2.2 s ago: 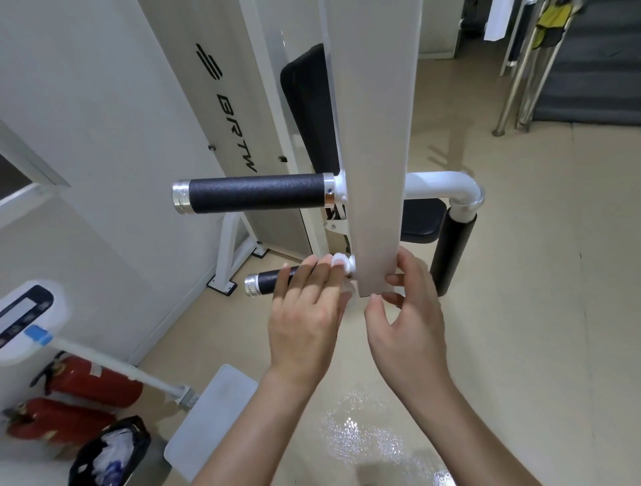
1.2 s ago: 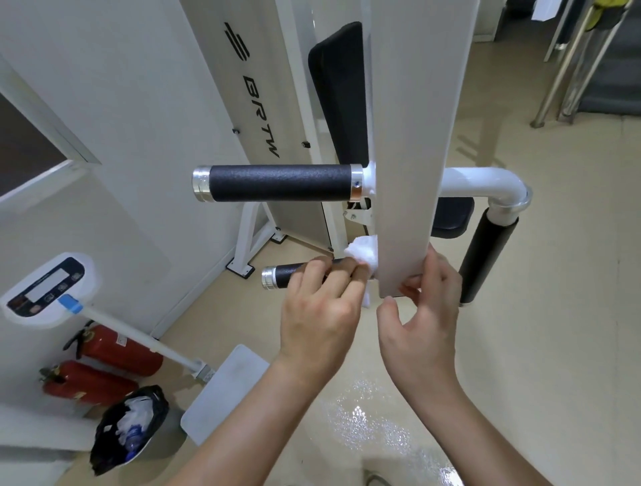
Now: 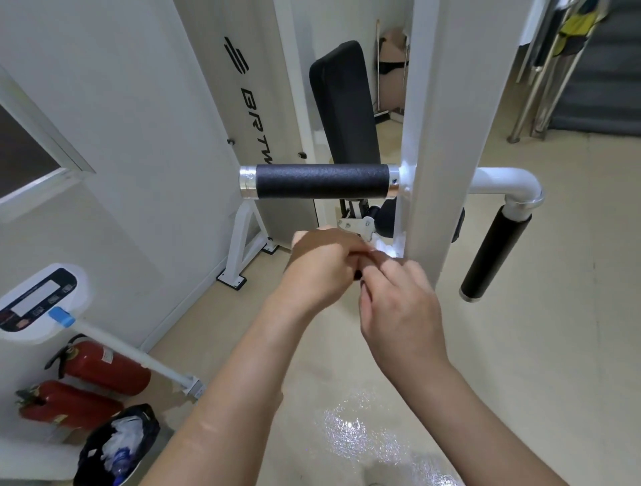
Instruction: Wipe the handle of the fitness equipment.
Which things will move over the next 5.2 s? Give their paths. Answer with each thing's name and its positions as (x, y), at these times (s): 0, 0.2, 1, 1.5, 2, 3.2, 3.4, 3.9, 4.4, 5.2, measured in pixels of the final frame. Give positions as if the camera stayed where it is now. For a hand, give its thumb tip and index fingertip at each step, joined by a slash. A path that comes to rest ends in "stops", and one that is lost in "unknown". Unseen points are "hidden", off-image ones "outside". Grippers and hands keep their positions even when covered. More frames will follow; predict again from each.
white wet wipe: (382, 248) (372, 251) (353, 251) (302, 260) (309, 301) (369, 278) (322, 289) (389, 290) (394, 286) (378, 275)
left hand: (360, 251)/(379, 253) (304, 256)/(316, 250) (296, 274)/(297, 256) (288, 290)/(291, 240) (305, 308)/(309, 309) (301, 276)/(314, 262) (308, 282)/(317, 264) (299, 281)/(309, 265) (299, 286)/(313, 266) (294, 298)/(312, 266)
right hand: (374, 284)/(368, 268) (383, 295)/(369, 267) (364, 277)/(347, 260) (296, 278)/(281, 272) (309, 307)/(299, 307) (358, 277)/(369, 267) (317, 286)/(322, 267) (376, 303)/(389, 289) (388, 291)/(397, 291) (373, 277)/(383, 269)

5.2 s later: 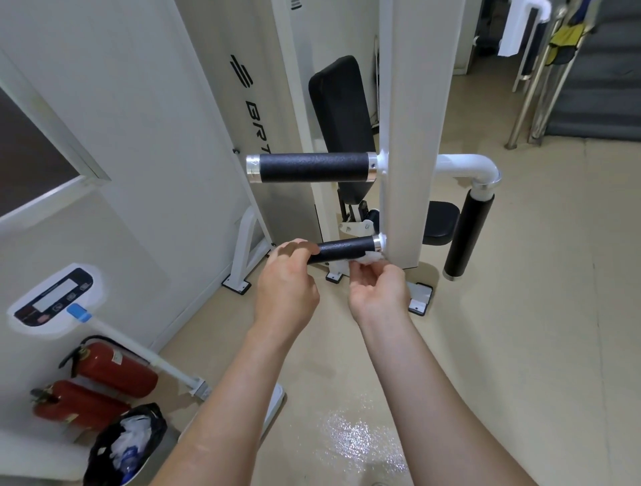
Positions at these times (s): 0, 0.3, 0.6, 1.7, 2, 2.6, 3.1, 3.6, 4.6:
white wet wipe: (369, 259) (360, 262) (370, 260) (326, 259) (323, 258) (347, 258) (349, 251) (366, 249) (374, 158)
left hand: (294, 279)/(309, 252) (300, 280)/(312, 249) (299, 277)/(311, 245) (307, 269)/(327, 251) (316, 256)/(322, 255) (305, 348)/(325, 327) (342, 203)/(342, 223) (358, 231)/(368, 200) (353, 181)/(371, 179)
right hand: (364, 261)/(373, 253) (358, 260)/(362, 247) (365, 263)/(368, 254) (333, 264)/(322, 258) (338, 245)/(340, 271) (408, 164)/(400, 188) (368, 165)/(370, 166) (368, 218)/(365, 222) (385, 145)/(442, 77)

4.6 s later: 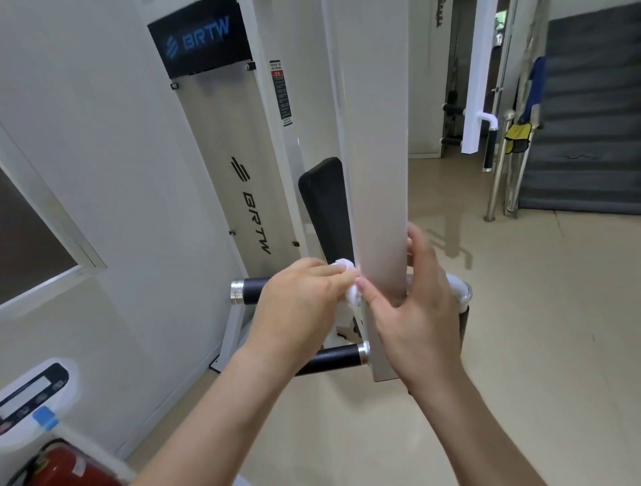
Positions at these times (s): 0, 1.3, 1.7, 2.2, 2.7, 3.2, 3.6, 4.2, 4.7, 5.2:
white wet wipe: (348, 277) (332, 267) (331, 272) (320, 276) (322, 271) (297, 269) (267, 276) (297, 271) (297, 267) (273, 272)
left hand: (331, 296)/(346, 297) (329, 290)/(345, 272) (318, 282)/(328, 284) (301, 268)/(304, 279) (307, 279)/(316, 289) (282, 278)/(291, 286) (243, 277)/(268, 268) (265, 281)/(288, 289) (262, 284)/(287, 281) (266, 279)/(271, 287)
right hand: (354, 276)/(396, 222) (349, 262)/(389, 225) (352, 270)/(393, 231) (350, 270)/(390, 230) (355, 272)/(399, 231) (359, 277)/(404, 233) (357, 278)/(407, 235) (363, 277)/(407, 234) (358, 277)/(396, 234) (358, 280)/(402, 235)

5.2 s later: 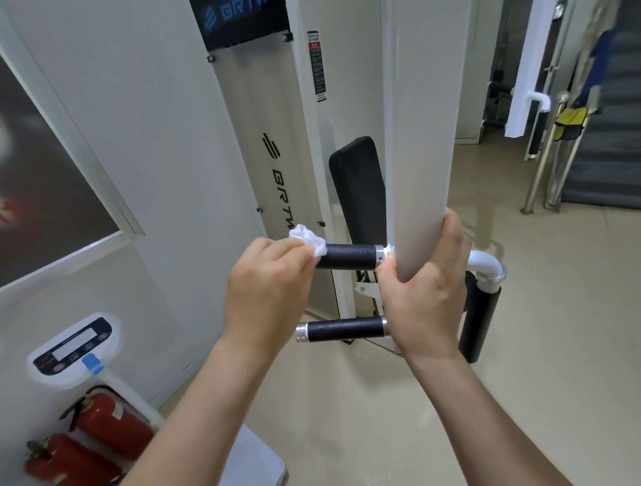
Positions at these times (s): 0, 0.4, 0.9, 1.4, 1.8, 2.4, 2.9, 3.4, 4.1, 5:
white wet wipe: (309, 240) (272, 270) (302, 276) (296, 274) (293, 278) (303, 276) (317, 278) (325, 284) (350, 274) (374, 276)
left hand: (301, 246)/(305, 254) (266, 274)/(264, 274) (306, 279)/(306, 267) (288, 279)/(289, 275) (286, 279)/(274, 270) (291, 267)/(299, 241) (299, 278)/(301, 248) (301, 265)/(307, 241) (299, 256)/(304, 231) (296, 255)/(301, 232)
right hand: (392, 254)/(443, 210) (393, 253)/(445, 212) (392, 248)/(445, 210) (295, 282)/(275, 283) (290, 283)/(286, 280) (281, 274)/(273, 269) (305, 280)/(313, 269) (309, 288)/(320, 273) (346, 272)/(352, 261) (364, 279)/(371, 271)

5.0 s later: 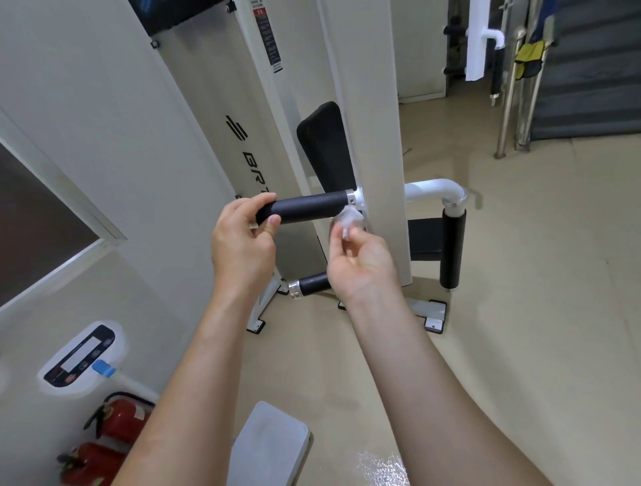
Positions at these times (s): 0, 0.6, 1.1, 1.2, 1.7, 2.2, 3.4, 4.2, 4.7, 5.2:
white wet wipe: (349, 219) (367, 187) (340, 242) (346, 260) (547, 425) outside (579, 60) (565, 29) (524, 39) (504, 49)
left hand: (273, 214)/(274, 192) (273, 212)/(273, 189) (341, 239)/(353, 259) (319, 262)/(346, 285) (526, 413)/(522, 482) outside (572, 48)/(565, 56) (567, 21)/(563, 27) (528, 37)/(526, 38) (503, 55)/(507, 45)
right hand: (340, 225)/(345, 215) (360, 195)/(370, 169) (360, 240)/(348, 254) (372, 235)/(363, 242) (506, 378)/(529, 389) outside (581, 57)/(575, 61) (556, 34)/(559, 31) (521, 43)/(524, 40) (502, 51)/(501, 44)

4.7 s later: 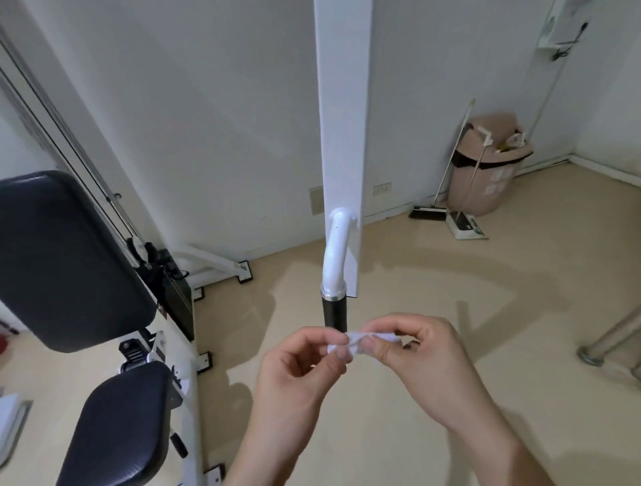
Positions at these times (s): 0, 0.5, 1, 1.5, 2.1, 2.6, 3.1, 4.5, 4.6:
white wet wipe: (359, 342) (343, 302) (328, 300) (325, 295) (327, 311) (320, 295) (331, 312) (342, 306) (340, 306)
left hand: (354, 353)/(350, 346) (320, 317)/(330, 307) (319, 298)/(306, 279) (320, 301)/(320, 297) (320, 312)/(321, 314) (325, 291)/(312, 296) (334, 300)/(318, 286) (350, 300)/(331, 285) (346, 299)/(324, 287)
right hand: (360, 338)/(359, 341) (347, 301)/(346, 283) (332, 288)/(324, 287) (333, 277)/(320, 233) (330, 271)/(298, 244) (339, 273)/(301, 240) (333, 266)/(303, 244) (348, 300)/(345, 298) (348, 298)/(342, 294)

